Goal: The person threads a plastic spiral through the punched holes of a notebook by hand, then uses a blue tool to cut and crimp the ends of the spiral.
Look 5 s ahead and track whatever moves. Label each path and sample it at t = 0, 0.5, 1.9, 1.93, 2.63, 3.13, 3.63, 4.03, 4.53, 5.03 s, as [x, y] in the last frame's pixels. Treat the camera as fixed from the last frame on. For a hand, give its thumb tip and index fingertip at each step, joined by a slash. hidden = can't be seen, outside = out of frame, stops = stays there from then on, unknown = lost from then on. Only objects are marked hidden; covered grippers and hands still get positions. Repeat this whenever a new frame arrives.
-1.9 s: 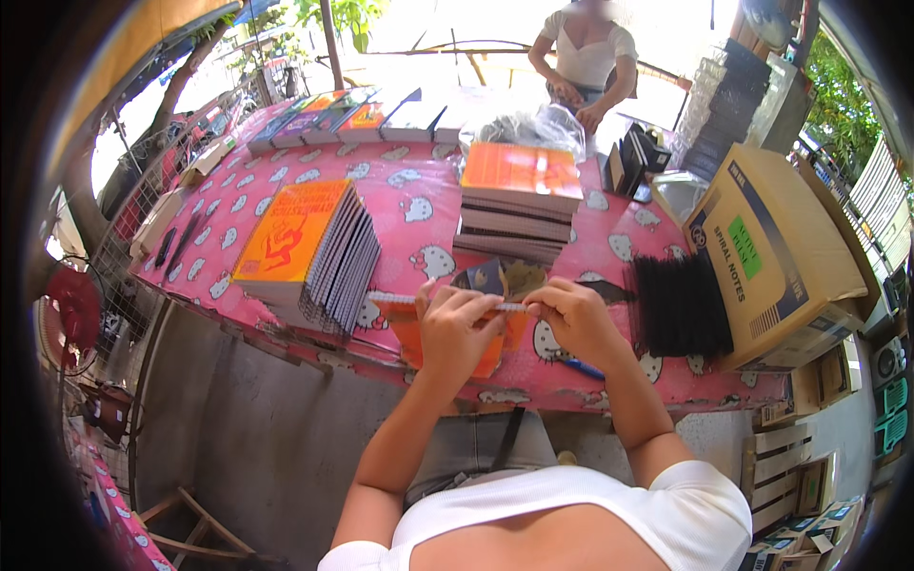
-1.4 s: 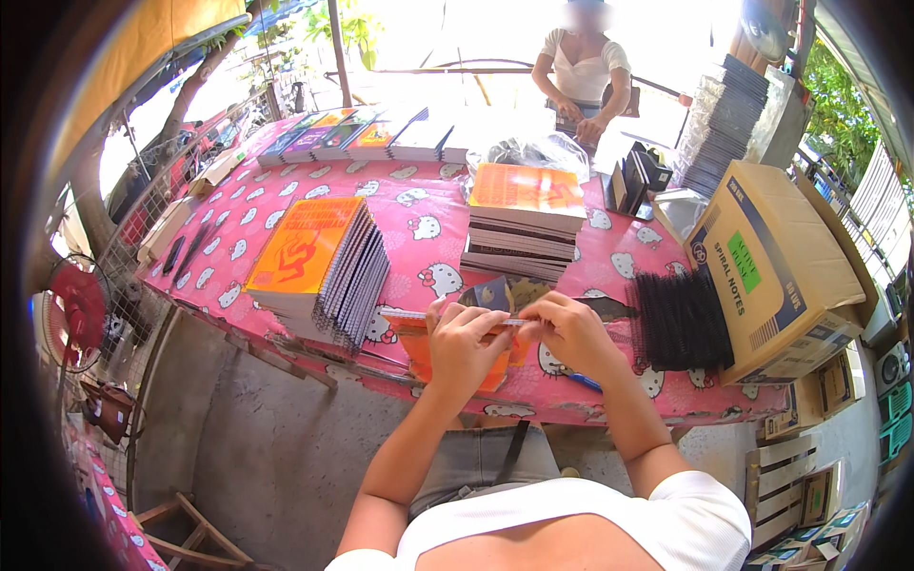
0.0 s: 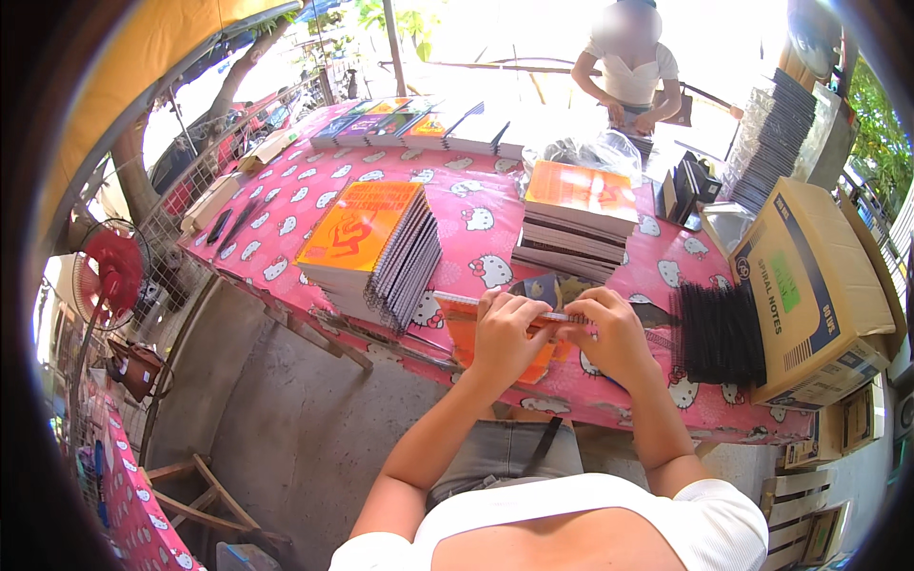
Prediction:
orange notebook: [474, 320] [496, 330] [513, 328] [514, 329] [507, 323] [510, 321] [518, 313] [521, 317] [521, 316] [474, 296]
black plastic spiral coil: [607, 321] [601, 333] [570, 317] [568, 319] [541, 311] [528, 311] [526, 303] [533, 305] [528, 307] [535, 296]
blue and camouflage slipper: [554, 290] [554, 290] [577, 271] [556, 279] [519, 277] [519, 274] [475, 270] [515, 273] [553, 299] [553, 299]
left hand: [554, 326]/[544, 309] [549, 329]/[536, 312] [504, 315]/[479, 294] [502, 313]/[475, 291] [476, 307]/[441, 276] [470, 304]/[442, 275] [453, 294]/[442, 277] [447, 297]/[447, 282] [460, 293]/[455, 282] [515, 360]/[516, 348]
right hand: [570, 325]/[572, 305] [593, 388]/[599, 373] [555, 306]/[535, 272] [554, 305]/[533, 273] [542, 295]/[544, 271] [529, 298]/[512, 269] [511, 289]/[488, 265] [550, 293]/[547, 275] [605, 333]/[617, 313] [608, 387]/[614, 361]

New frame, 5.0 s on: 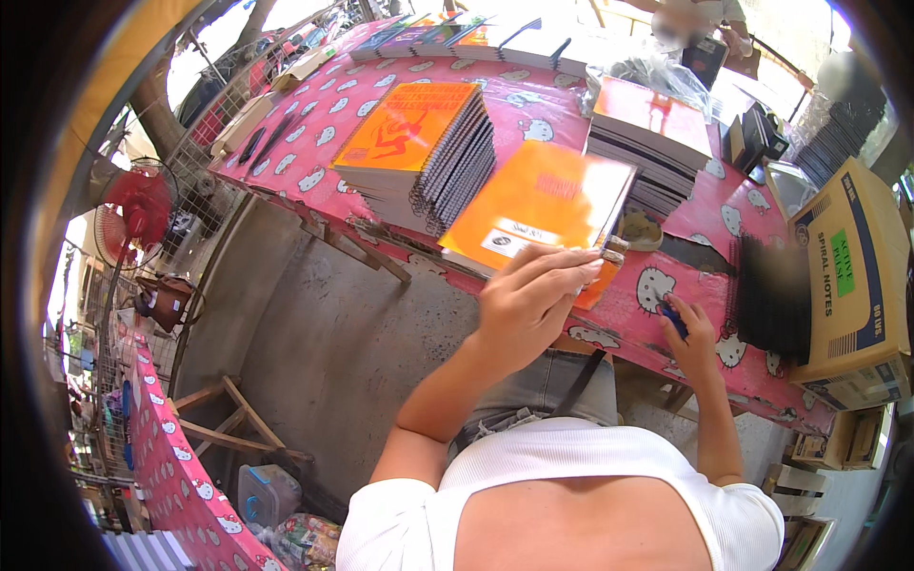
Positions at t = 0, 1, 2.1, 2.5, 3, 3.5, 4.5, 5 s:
orange notebook: [540, 207] [425, 100] [403, 123] stops
orange notebook: [653, 116] [653, 116] [654, 116] [641, 171] [596, 237] [632, 232] stops
black plastic spiral coil: [618, 211] [340, 90] hidden hidden hidden hidden hidden hidden
black plastic spiral coil: hidden hidden hidden hidden hidden [722, 270] [662, 276] [621, 249]
left hand: [582, 283]/[588, 269] [321, 126]/[314, 158] [393, 168]/[367, 151] [540, 177]/[525, 154] [528, 225]/[496, 187] [590, 238]/[545, 174] [657, 285]/[655, 249] [615, 168]/[634, 154]
right hand: [660, 329]/[670, 302] [662, 305]/[675, 284] [684, 130]/[705, 140] [669, 194]/[689, 171] [607, 297]/[625, 252] [720, 249]/[727, 244] [666, 284]/[682, 264] [666, 310]/[685, 282]

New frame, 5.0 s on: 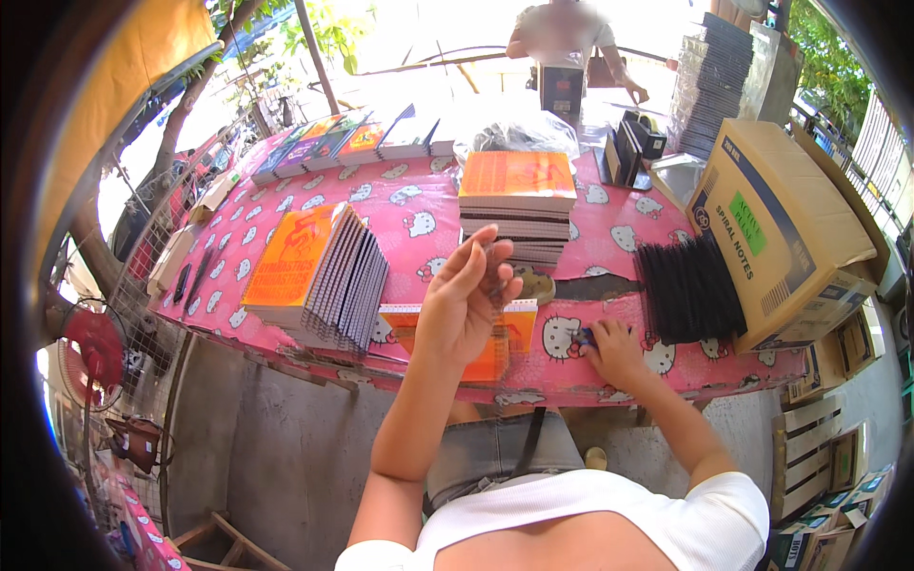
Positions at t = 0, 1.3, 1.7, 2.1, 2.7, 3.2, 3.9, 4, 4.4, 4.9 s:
black plastic spiral coil: [497, 321] [528, 329] [558, 350] [507, 349] [485, 350] [580, 318] [573, 310] stops
left hand: [469, 252]/[487, 230] [544, 297]/[544, 295] [570, 342]/[567, 326] [509, 316]/[513, 305] [469, 311]/[478, 294] [518, 318]/[500, 280] [512, 315]/[508, 304] [512, 316]/[507, 305] [515, 319]/[509, 310] [514, 313]/[502, 302]
right hand: [585, 347]/[594, 315] [575, 348]/[587, 314] [574, 357]/[576, 322] [568, 168]/[565, 162] [539, 236]/[530, 198] [562, 315]/[560, 290] [540, 306]/[535, 295] [539, 310]/[533, 300] [541, 309]/[534, 300] [547, 314]/[537, 300]

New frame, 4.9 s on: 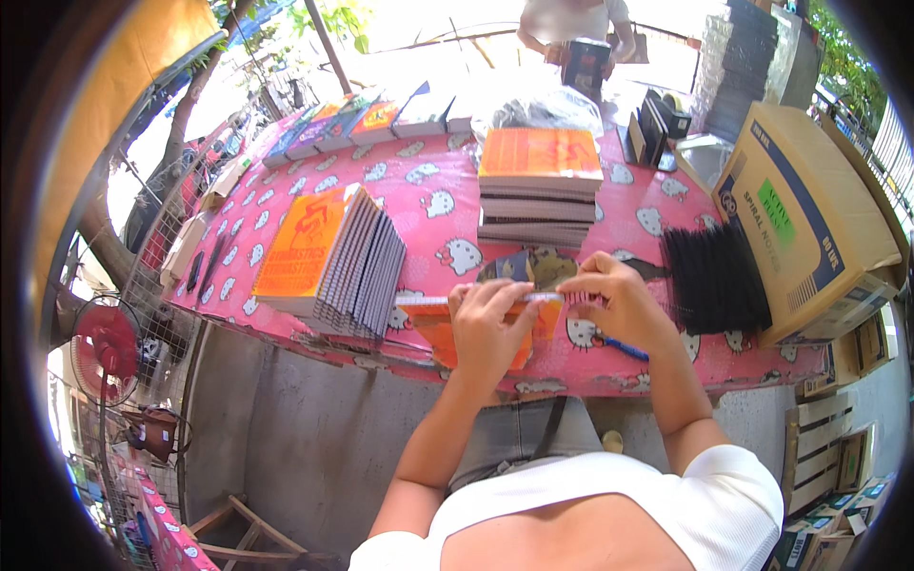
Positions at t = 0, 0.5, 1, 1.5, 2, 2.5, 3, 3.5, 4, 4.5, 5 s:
black plastic spiral coil: [597, 298] [601, 293] [598, 299] [594, 298] [587, 295] [583, 296] [575, 300] [564, 297] [564, 297] [553, 293] [523, 295]
blue and camouflage slipper: [527, 268] [527, 268] [527, 268] [527, 268] [527, 268] [527, 268] [527, 268] [527, 268] [552, 221] [575, 235] [487, 263]
left hand: [538, 300]/[526, 288] [544, 300]/[528, 290] [541, 303]/[527, 291] [537, 308]/[529, 295] [536, 307]/[530, 295] [537, 307]/[528, 294] [534, 306]/[518, 296] [516, 306]/[499, 291] [512, 306]/[492, 298] [499, 305]/[474, 287] [459, 304]/[430, 289]
right hand: [573, 301]/[563, 286] [574, 299]/[570, 280] [569, 305]/[569, 288] [567, 298]/[567, 285] [564, 297]/[565, 283] [557, 301]/[557, 289] [548, 304]/[552, 294] [568, 341]/[565, 323] [554, 263]/[557, 240] [556, 276]/[536, 242] [515, 262]/[492, 235]

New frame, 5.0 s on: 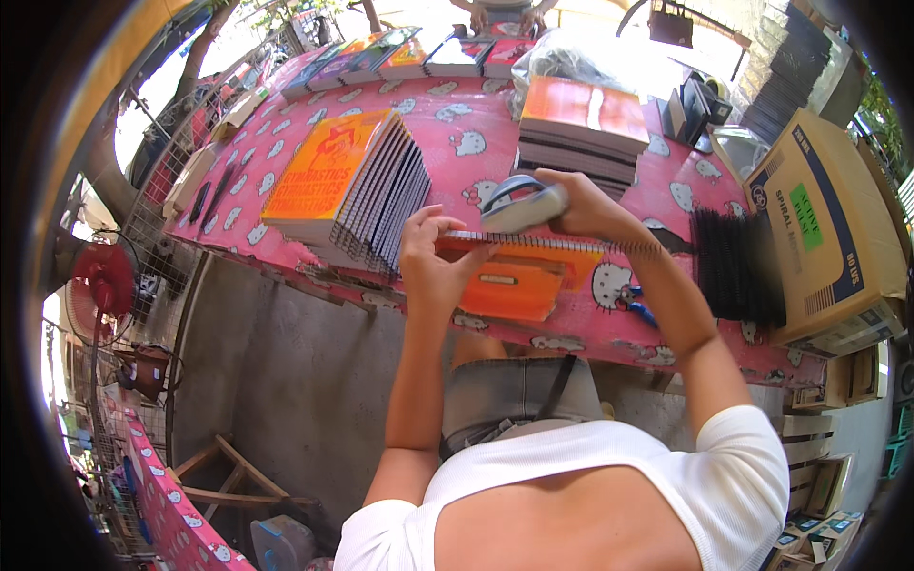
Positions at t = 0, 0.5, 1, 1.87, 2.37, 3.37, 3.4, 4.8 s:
orange notebook: [518, 257] [524, 248] [539, 251] [514, 235] [492, 245] [478, 246] [474, 244] [534, 175]
black plastic spiral coil: [554, 244] [536, 230] [549, 236] [521, 218] [550, 250] hidden hidden hidden
blue and camouflage slipper: [523, 204] [500, 196] [526, 202] stops
blue-handled cutting pliers: [638, 304] [638, 304] [638, 304] [634, 296] [612, 315] [654, 306] stops
left hand: [488, 244]/[458, 225] [447, 238]/[434, 217] [457, 235]/[449, 216] [457, 208]/[429, 200] [540, 303]/[524, 292] [543, 299]/[533, 286] [520, 285]/[505, 268] [447, 182]/[467, 176]
right hand: [549, 208]/[528, 178] [534, 204]/[519, 173] [458, 234]/[464, 219] [631, 302]/[645, 270] [607, 334]/[614, 300] [536, 290]/[523, 236] [536, 262]/[518, 214] [529, 214]/[519, 199]

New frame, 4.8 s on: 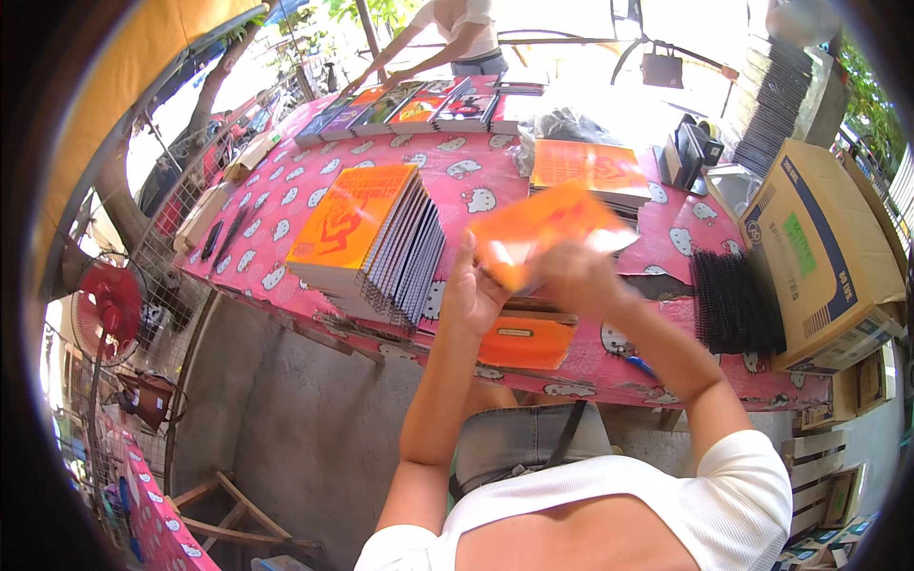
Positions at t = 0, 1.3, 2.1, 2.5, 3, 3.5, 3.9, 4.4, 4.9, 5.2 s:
orange notebook: [550, 233] [356, 213] stops
orange notebook: [590, 167] [590, 167] [515, 314] [513, 314] [512, 312] [515, 314] [518, 315] [530, 314] [526, 316] [530, 309]
black plastic spiral coil: hidden [697, 284] [636, 297] [640, 308] [640, 314] [637, 307] [625, 309] [624, 303] [621, 303] [591, 299]
blue and camouflage slipper: [544, 259] [544, 259] [544, 259] [544, 259] [544, 259] [544, 259] [544, 259] [527, 265] [664, 259] [586, 265]
left hand: [472, 240]/[489, 234] [576, 299]/[553, 249] [588, 306]/[586, 288] [582, 309]/[579, 287] [576, 308]/[577, 294] [574, 310]/[569, 280] [566, 310]/[555, 281] [559, 304]/[540, 293] [561, 306]/[544, 297] [555, 301]/[534, 269]
right hand: [546, 270]/[537, 256] [682, 273]/[690, 269] [616, 306]/[612, 296] [609, 304]/[614, 290] [603, 305]/[603, 298] [592, 307]/[598, 296] [594, 324]/[601, 310] [553, 285]/[550, 262] [626, 279]/[616, 252] [598, 283]/[589, 260]

